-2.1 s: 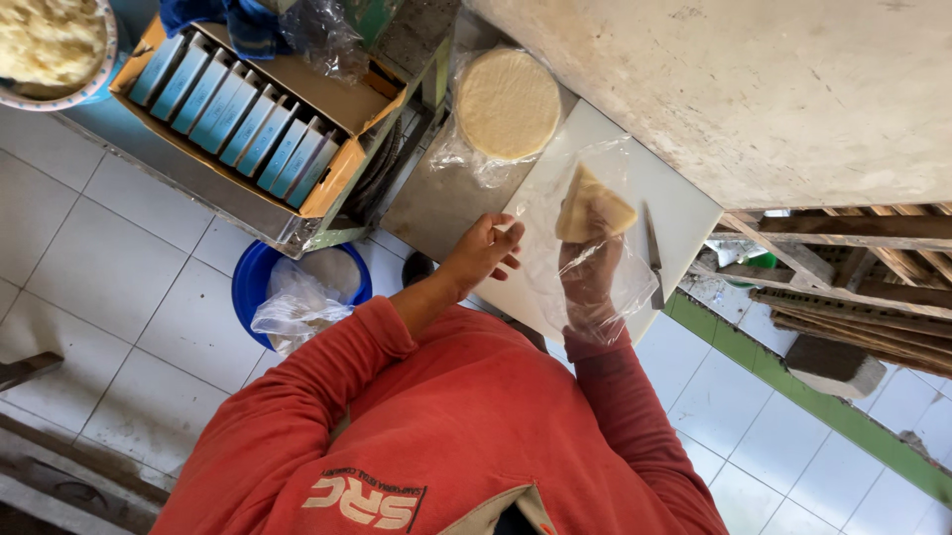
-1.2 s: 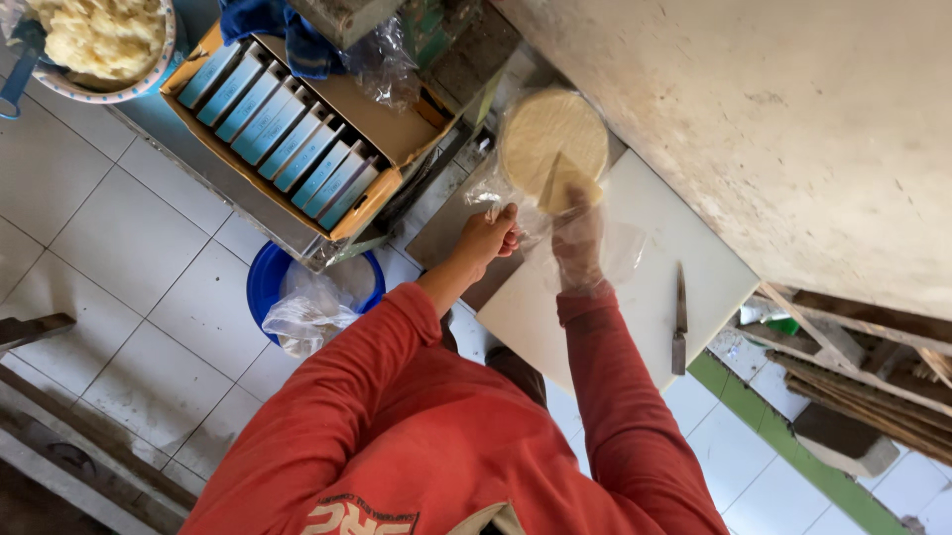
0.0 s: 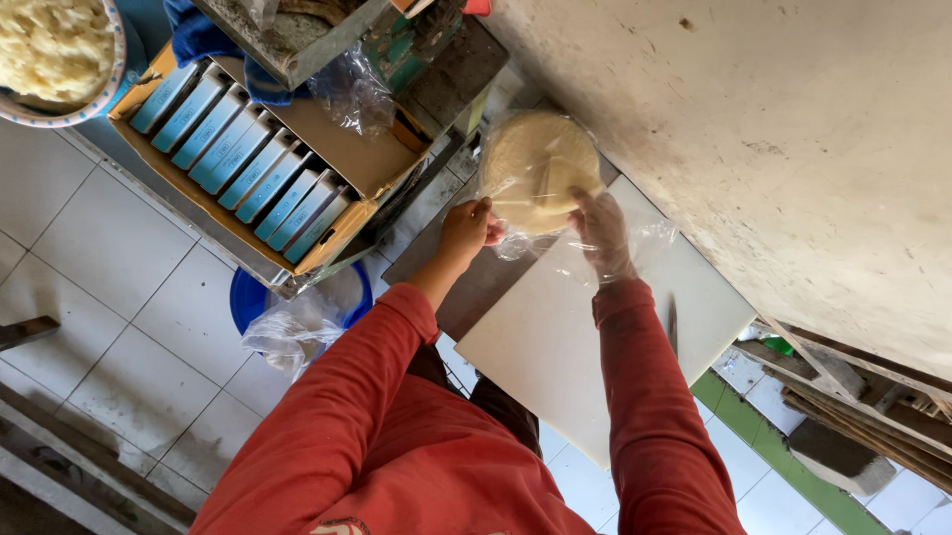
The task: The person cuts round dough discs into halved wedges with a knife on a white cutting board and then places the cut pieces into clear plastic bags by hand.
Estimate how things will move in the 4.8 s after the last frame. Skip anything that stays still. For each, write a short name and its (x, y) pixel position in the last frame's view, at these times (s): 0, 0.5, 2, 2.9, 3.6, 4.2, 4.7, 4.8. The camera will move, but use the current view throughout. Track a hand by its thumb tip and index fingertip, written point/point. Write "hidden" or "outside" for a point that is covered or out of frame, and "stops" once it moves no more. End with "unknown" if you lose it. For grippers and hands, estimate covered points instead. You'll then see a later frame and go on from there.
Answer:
stack of dough wedges: (562, 181) (532, 274) (546, 350) (544, 401) (539, 410) (554, 411) (573, 404) (574, 395)
clear plastic bag: (568, 213) (545, 307) (575, 381) (580, 435) (580, 438) (585, 438) (568, 374) (561, 359)
left hand: (488, 199)/(495, 216) (451, 260)/(473, 260) (531, 347)/(517, 263) (528, 405)/(553, 310) (535, 439)/(554, 326) (552, 400)/(581, 390) (506, 289)/(524, 292) (497, 284)/(517, 286)
right hand: (569, 207)/(565, 195) (543, 284)/(539, 280) (560, 385)/(569, 371) (551, 434)/(554, 383) (545, 441)/(563, 380) (545, 425)/(558, 379) (571, 434)/(565, 425) (572, 418)/(590, 398)

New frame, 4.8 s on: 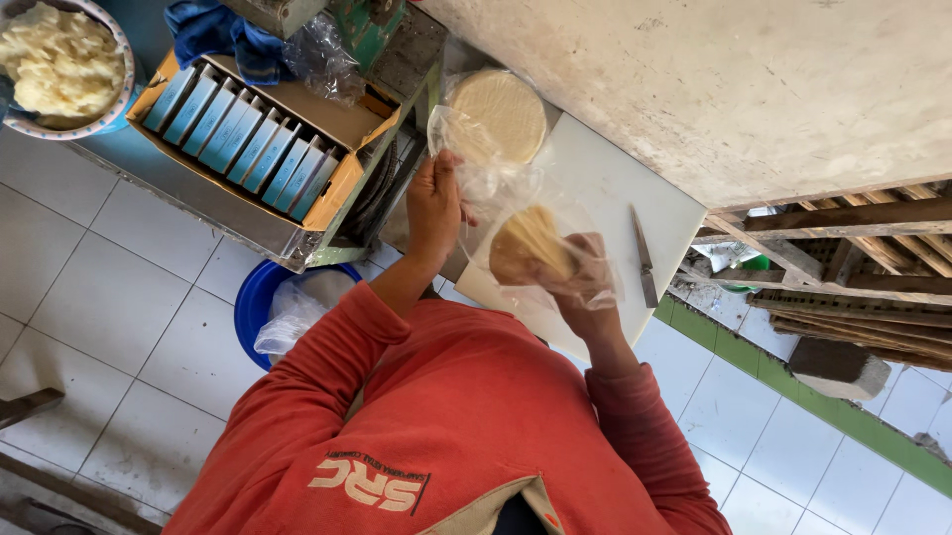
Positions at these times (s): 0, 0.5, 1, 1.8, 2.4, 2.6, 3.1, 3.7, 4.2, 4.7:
stack of dough wedges: (531, 245) (521, 210) (521, 191) (453, 191) (459, 189) (475, 168) (461, 198) (464, 160) (474, 161) (486, 131)
clear plastic bag: (513, 215) (487, 199) (485, 185) (443, 212) (455, 209) (474, 207) (455, 205) (470, 189) (484, 178) (489, 155)
left hand: (446, 155)/(467, 166) (474, 219)/(418, 174) (521, 246)/(519, 237) (529, 293)/(530, 283) (533, 290)/(535, 279) (527, 321)/(532, 310) (518, 273)/(528, 254) (509, 306)/(512, 263) (446, 195)/(435, 190) (441, 167)/(443, 174)
right hand: (533, 264)/(546, 248) (552, 214)/(524, 199) (544, 205)/(525, 206) (453, 228)/(450, 216) (477, 207)/(463, 191) (496, 167)/(477, 166) (494, 191)/(472, 194) (480, 158)/(477, 154) (493, 162)/(488, 153) (507, 130)/(507, 128)

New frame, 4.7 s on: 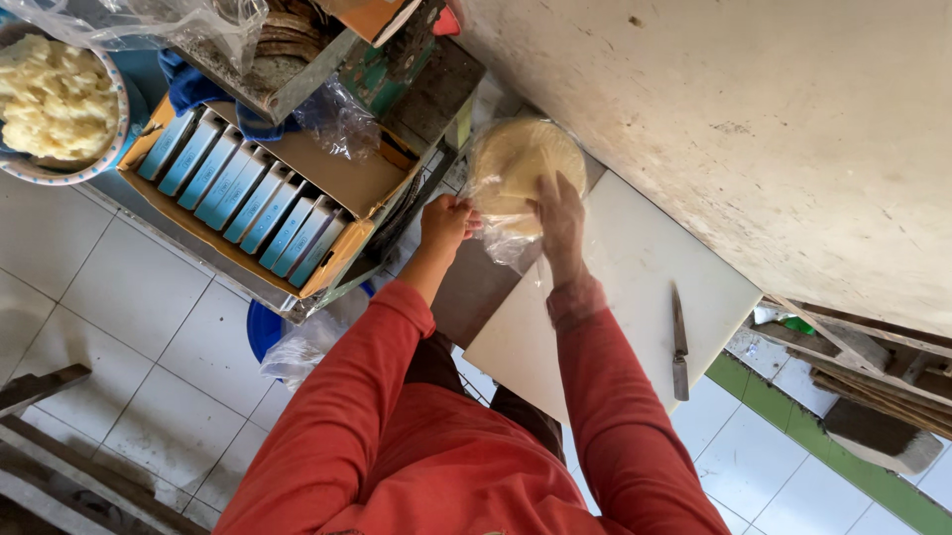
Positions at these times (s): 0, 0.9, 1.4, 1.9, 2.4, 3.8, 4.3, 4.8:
stack of dough wedges: (524, 175) (546, 174) (534, 171) (546, 165) stops
clear plastic bag: (524, 201) (529, 194) (520, 196) (534, 196) (536, 185) (554, 192) (561, 188) (563, 186)
left hand: (469, 200)/(470, 207) (473, 214)/(443, 201) (491, 231)/(454, 199) (484, 229)/(449, 202) (395, 324)/(382, 320) (500, 159)/(494, 150) (518, 167)/(502, 161) (534, 196)/(513, 201)
right hand: (547, 180)/(547, 171) (549, 196)/(569, 195) (517, 211)/(509, 189) (544, 266)/(545, 238) (587, 358)/(592, 330) (564, 247)/(627, 207) (556, 246)/(573, 232) (599, 223)/(608, 219)

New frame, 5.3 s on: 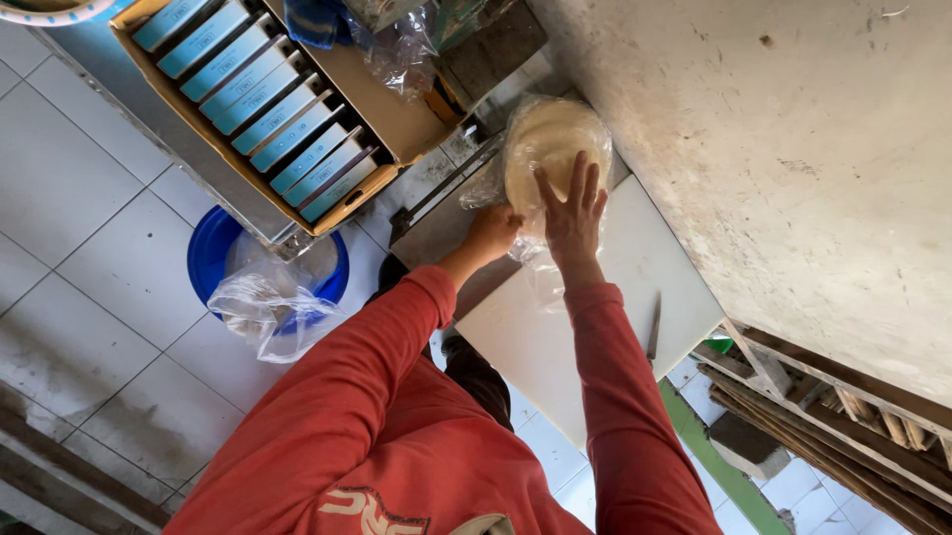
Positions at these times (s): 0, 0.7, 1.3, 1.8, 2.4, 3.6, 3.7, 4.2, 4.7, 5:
stack of dough wedges: (568, 156) (534, 194) stops
clear plastic bag: (556, 186) (506, 223) stops
round dough disc in clear plastic bag: (547, 171) (443, 282) (424, 303) (448, 295) (445, 320) (436, 311) (436, 310) (438, 290) (442, 288) (445, 287)
left hand: (523, 219)/(516, 227) (435, 288)/(429, 296) (436, 290)/(431, 297) (442, 281)/(444, 284) (435, 276)/(443, 258) (433, 273)/(439, 246) (434, 273)/(439, 246) (431, 267)/(433, 242) (445, 255)/(442, 237) (448, 253)/(444, 237)
right hand: (556, 205)/(544, 172) (563, 214)/(548, 186) (493, 292)/(508, 278) (496, 292)/(488, 291) (500, 321)/(509, 334) (565, 349)/(558, 341) (570, 344)/(559, 340) (581, 326)/(572, 332) (554, 331)/(548, 334) (552, 331)/(547, 332)

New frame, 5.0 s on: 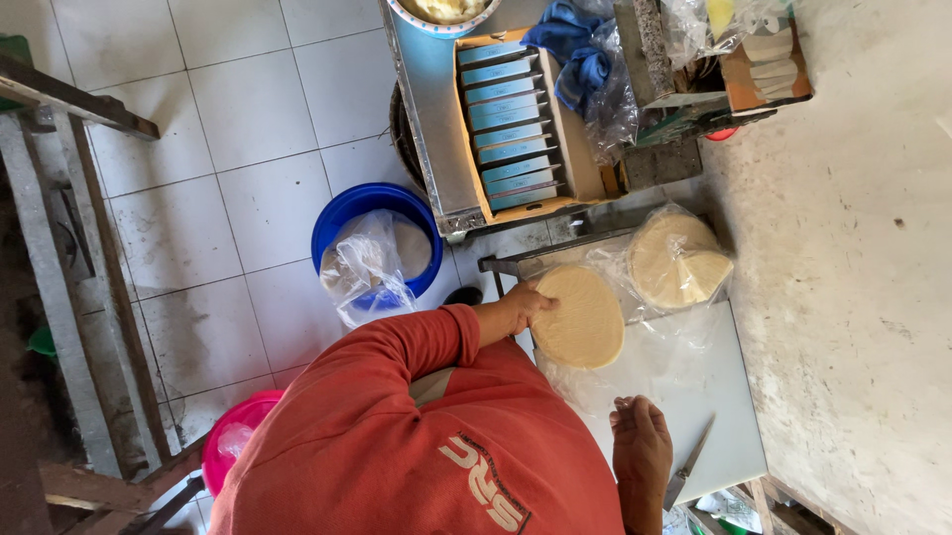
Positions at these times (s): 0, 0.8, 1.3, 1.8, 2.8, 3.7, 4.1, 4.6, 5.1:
left hand: (559, 301)/(557, 289) (557, 300)/(554, 286) (557, 300)/(556, 289) (557, 300)/(553, 290) (558, 299)/(557, 288) (559, 298)/(557, 286) (555, 289)/(548, 276) (602, 382)/(599, 355) (593, 393)/(607, 373)
right hand: (646, 400)/(639, 399) (642, 398)/(636, 398) (642, 398)/(635, 398) (644, 398)/(637, 399) (638, 397)/(632, 397) (623, 399)/(615, 399) (623, 400)/(615, 399) (612, 389)/(604, 390) (608, 378)/(598, 384)

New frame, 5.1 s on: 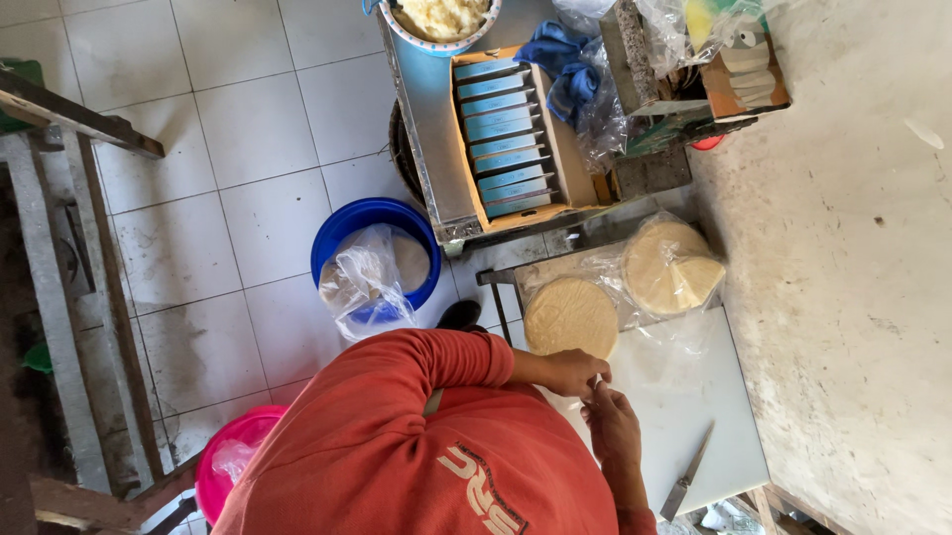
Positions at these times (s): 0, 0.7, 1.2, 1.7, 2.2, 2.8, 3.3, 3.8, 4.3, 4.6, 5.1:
round dough disc in clear plastic bag: (571, 320) (570, 313) (569, 321) (575, 323) (606, 336) (582, 354) (601, 381) (605, 368) (600, 373) stops
left hand: (591, 400)/(605, 380) (598, 384)/(604, 374) (587, 382)/(583, 388) (591, 393)/(596, 395) (608, 405)/(623, 406) (638, 416)/(643, 419) (630, 355)/(628, 336) (607, 302)/(610, 302) (606, 300)/(608, 305) (606, 305)/(606, 309) (600, 305)/(601, 310)
right hand: (606, 385)/(596, 391) (603, 387)/(594, 391) (582, 389)/(599, 375) (575, 393)/(566, 398) (588, 364)/(612, 341) (613, 382)/(632, 359) (622, 389)/(636, 376) (628, 388)/(635, 372) (623, 400)/(630, 381) (624, 404)/(633, 384) (617, 404)/(620, 386)

